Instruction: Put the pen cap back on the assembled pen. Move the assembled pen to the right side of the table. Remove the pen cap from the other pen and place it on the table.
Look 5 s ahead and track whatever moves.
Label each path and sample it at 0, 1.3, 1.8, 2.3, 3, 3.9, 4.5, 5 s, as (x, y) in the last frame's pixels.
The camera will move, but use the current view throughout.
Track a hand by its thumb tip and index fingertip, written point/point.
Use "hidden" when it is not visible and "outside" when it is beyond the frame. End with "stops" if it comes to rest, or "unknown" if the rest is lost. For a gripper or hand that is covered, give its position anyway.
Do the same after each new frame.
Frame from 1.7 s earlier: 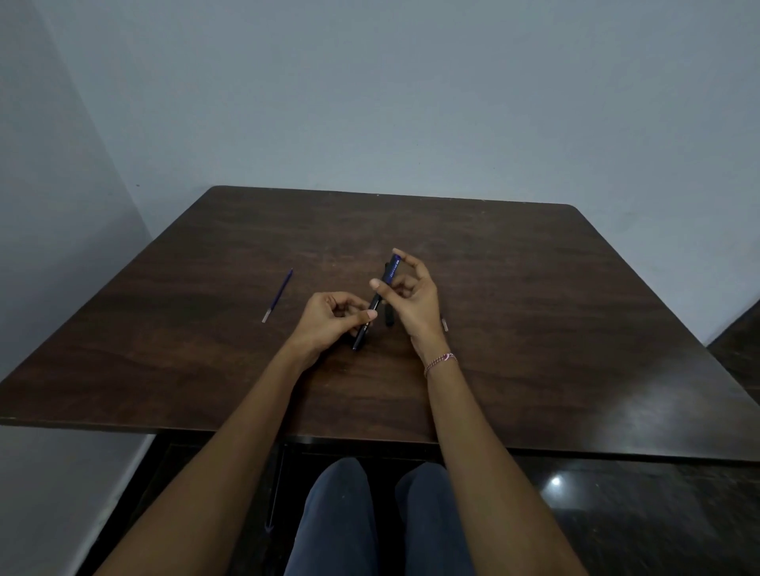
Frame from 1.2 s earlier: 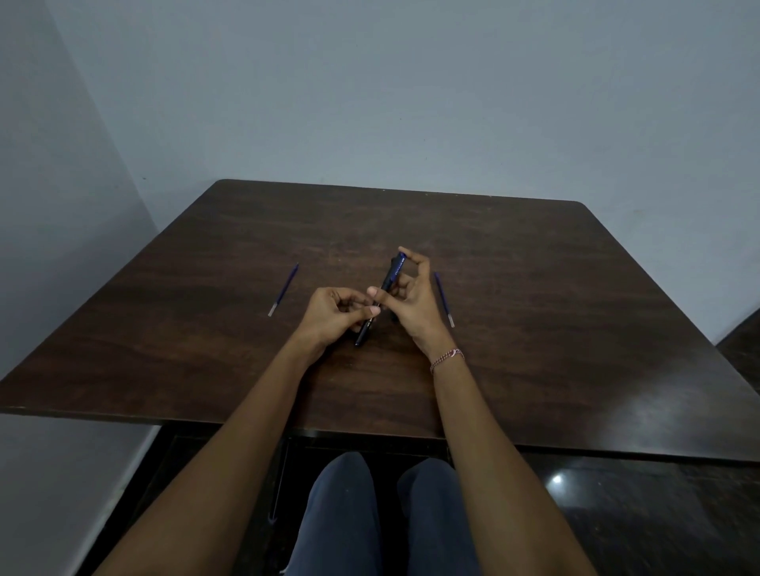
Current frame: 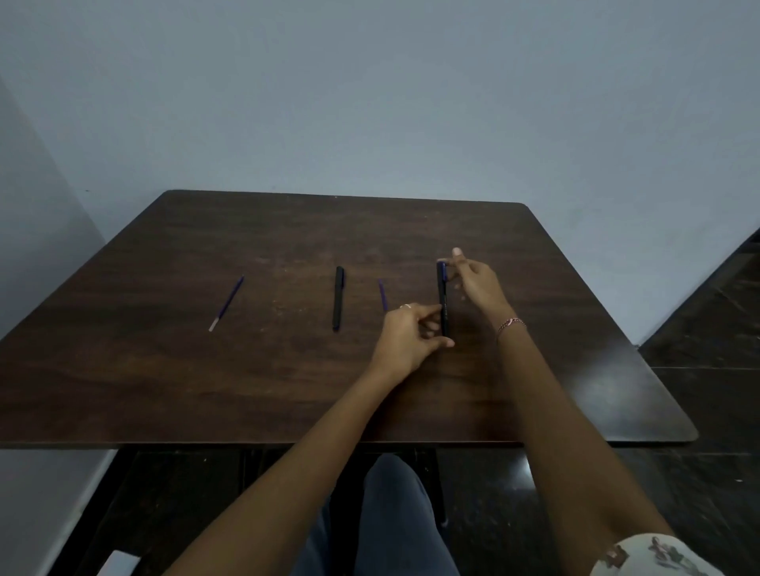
black capped pen: (443, 298) (494, 306) stops
black pen barrel: (337, 308) (337, 308) (338, 302) (339, 297) (335, 295) (323, 301) (339, 303) (341, 302)
black pen cap: (340, 277) (340, 277) (339, 275) (339, 274) (319, 264) (299, 268) (300, 287) hidden
left hand: (454, 345)/(443, 305) (473, 304)/(462, 283) (338, 266)/(333, 258) (340, 272)/(333, 272) (322, 274)/(321, 271) (303, 271)/(302, 268) (302, 284)/(291, 285) (303, 275)/(286, 271)
right hand: (459, 249)/(443, 265) (484, 256)/(484, 256) (359, 296)/(361, 290) (334, 306)/(337, 303) (332, 300)/(330, 302) (323, 308)/(327, 311) (333, 305)/(341, 294) (334, 305)/(343, 292)

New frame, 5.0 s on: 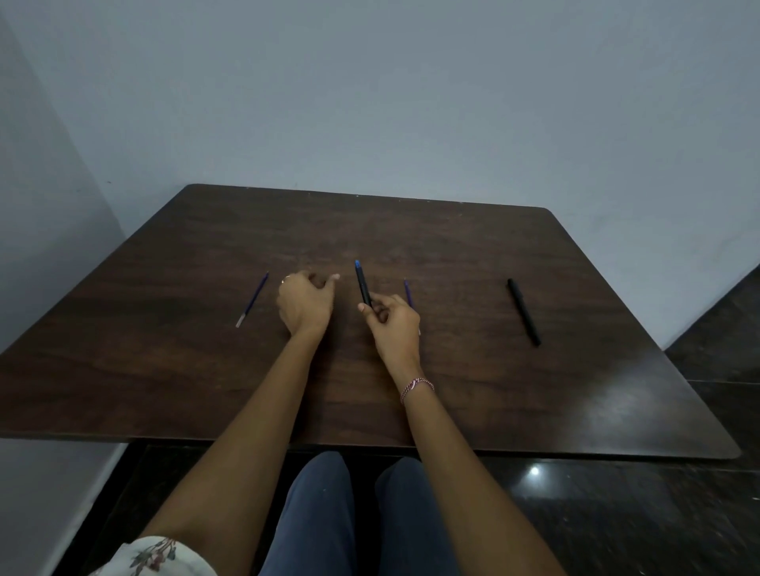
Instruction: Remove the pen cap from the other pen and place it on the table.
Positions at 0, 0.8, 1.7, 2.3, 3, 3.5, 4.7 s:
black pen barrel: (368, 302) (354, 306) (354, 321) stops
blue-tipped pen grip section: (360, 272) (343, 275) (347, 279) stops
left hand: (330, 274)/(312, 268) (342, 281)/(346, 272) (344, 285)/(350, 270) (341, 282)/(349, 270) (345, 282)/(350, 271) stops
right hand: (362, 304)/(370, 291) (350, 310)/(354, 304) (341, 317)/(354, 314) (337, 320)/(350, 314) stops

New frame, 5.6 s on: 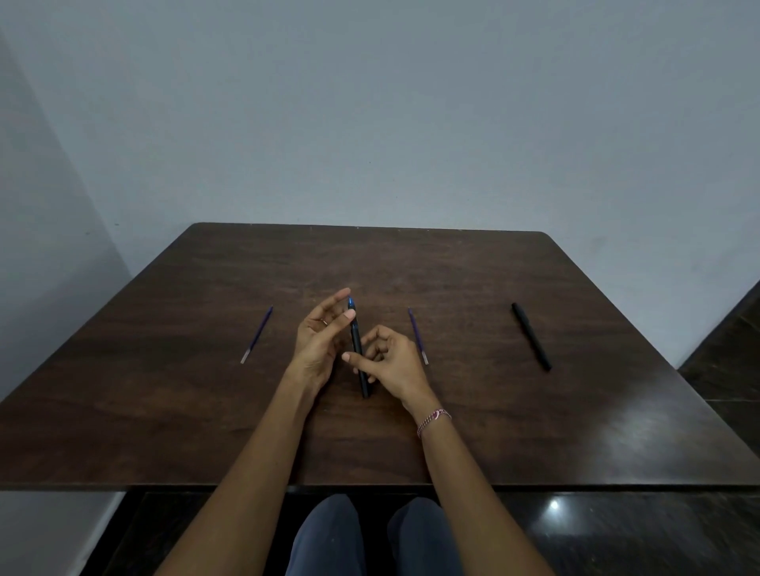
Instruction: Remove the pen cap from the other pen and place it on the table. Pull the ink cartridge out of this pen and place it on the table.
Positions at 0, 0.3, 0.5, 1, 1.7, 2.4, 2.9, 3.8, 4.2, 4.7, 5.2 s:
blue-tipped pen grip section: (353, 310) (351, 311) (351, 312) (351, 311) (342, 299) (337, 307) hidden hidden (352, 334) stops
dark used ink cartridge: hidden hidden hidden hidden hidden (354, 313) (359, 307) (364, 304) (365, 300) (346, 278) (277, 297)
left hand: (351, 313)/(350, 294) (351, 316)/(351, 296) (355, 317)/(352, 299) (349, 316)/(350, 299) (342, 299)/(336, 286) (341, 308)/(335, 299) (353, 314)/(345, 318) (364, 305)/(362, 301) (364, 285)/(363, 284) (339, 253)/(336, 252) (279, 269)/(275, 269)
right hand: (343, 356)/(358, 348) (342, 356)/(358, 348) (342, 357)/(360, 349) (344, 353)/(355, 333) (347, 353)/(351, 333) (351, 346)/(357, 326) (353, 344)/(362, 322) (353, 340)/(369, 312) (352, 341)/(371, 328) (349, 345)/(366, 331) (348, 344)/(363, 333)

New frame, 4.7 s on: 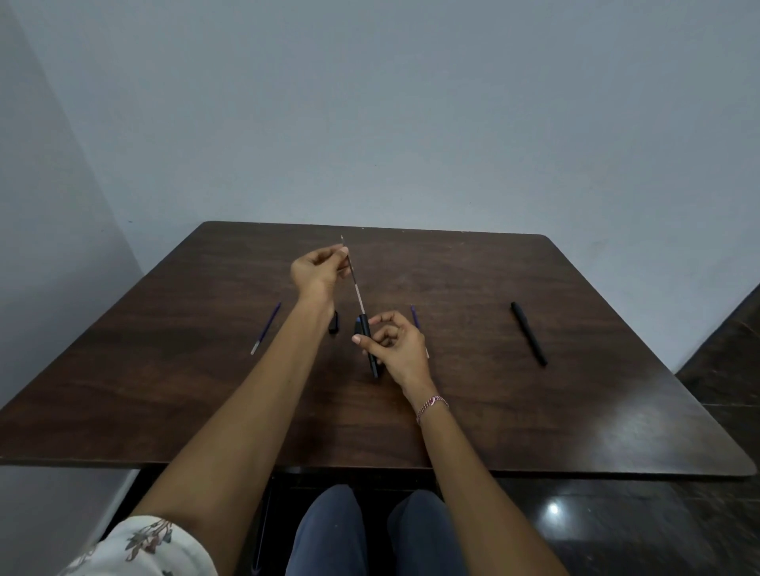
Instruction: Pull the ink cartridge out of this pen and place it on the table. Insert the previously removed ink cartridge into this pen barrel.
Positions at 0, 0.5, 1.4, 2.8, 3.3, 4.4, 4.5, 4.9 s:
black pen barrel: (370, 347) (370, 346) (368, 344) (369, 340) (353, 328) stops
dark used ink cartridge: (353, 274) (287, 291) (252, 332) stops
blue ink cartridge: (418, 325) (418, 325) (418, 325) hidden (417, 331) (396, 280) (392, 282) (372, 293)
left hand: (346, 251)/(343, 250) (287, 266)/(284, 266) (265, 303)/(260, 306) (363, 322)/(364, 322) (358, 320)/(354, 308) (367, 329)/(365, 314) stops
right hand: (354, 338)/(370, 325) (353, 338)/(368, 327) (357, 332)/(365, 322) (402, 311)/(397, 307) (421, 315)/(427, 312) (400, 274)/(409, 264) (396, 276)/(405, 266) (374, 291)/(379, 289)

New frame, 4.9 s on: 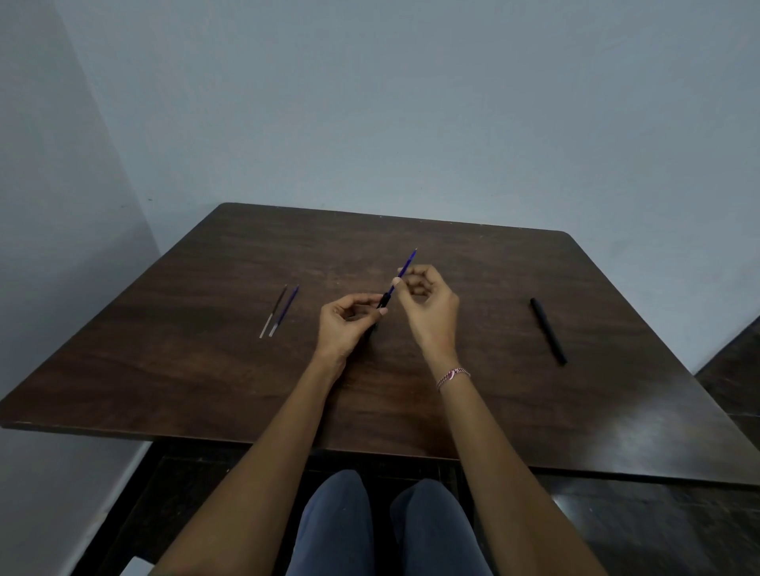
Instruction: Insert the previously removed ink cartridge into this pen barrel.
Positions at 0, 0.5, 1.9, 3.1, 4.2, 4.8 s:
black pen barrel: (374, 317) (366, 311) (382, 325) (386, 333) (387, 345) (396, 341)
blue-tipped pen grip section: (376, 318) (376, 318) (432, 291) (435, 287) (413, 299) (411, 293)
blue ink cartridge: (398, 280) (376, 275) (406, 293) (413, 309) hidden hidden
left hand: (386, 313)/(383, 298) (374, 303)/(368, 288) (392, 320)/(393, 311) (396, 329)/(398, 321) (399, 331)/(398, 322) (404, 329)/(403, 320)
right hand: (397, 279)/(402, 277) (404, 272)/(401, 273) (432, 292)/(439, 276) (432, 290)/(441, 274) (404, 301)/(415, 286) (414, 297)/(410, 278)

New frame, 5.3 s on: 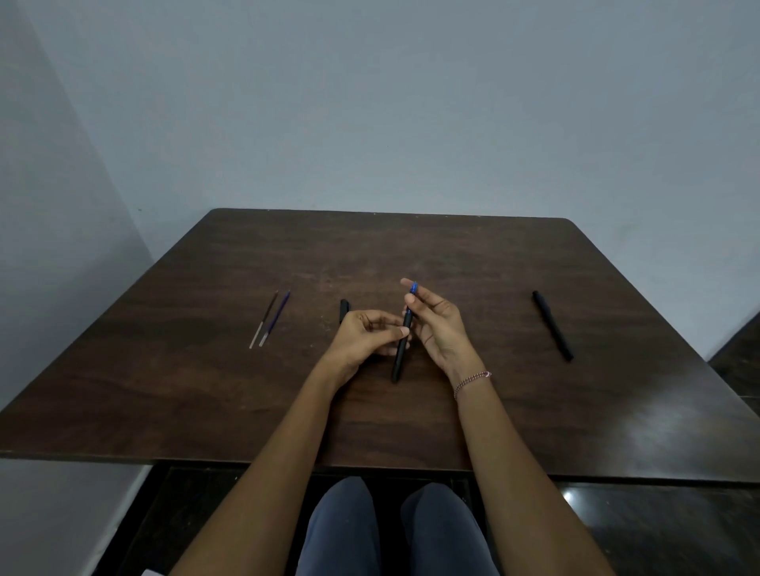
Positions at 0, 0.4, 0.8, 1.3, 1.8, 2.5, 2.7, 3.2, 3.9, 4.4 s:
right hand: (406, 298)/(403, 283) (417, 292)/(407, 278) (406, 298)/(413, 292) (413, 295)/(404, 284) (420, 287)/(403, 282) (407, 300)/(404, 285) (417, 291)/(404, 284) (412, 294)/(407, 284) (412, 301)/(406, 284) (419, 296)/(408, 284)

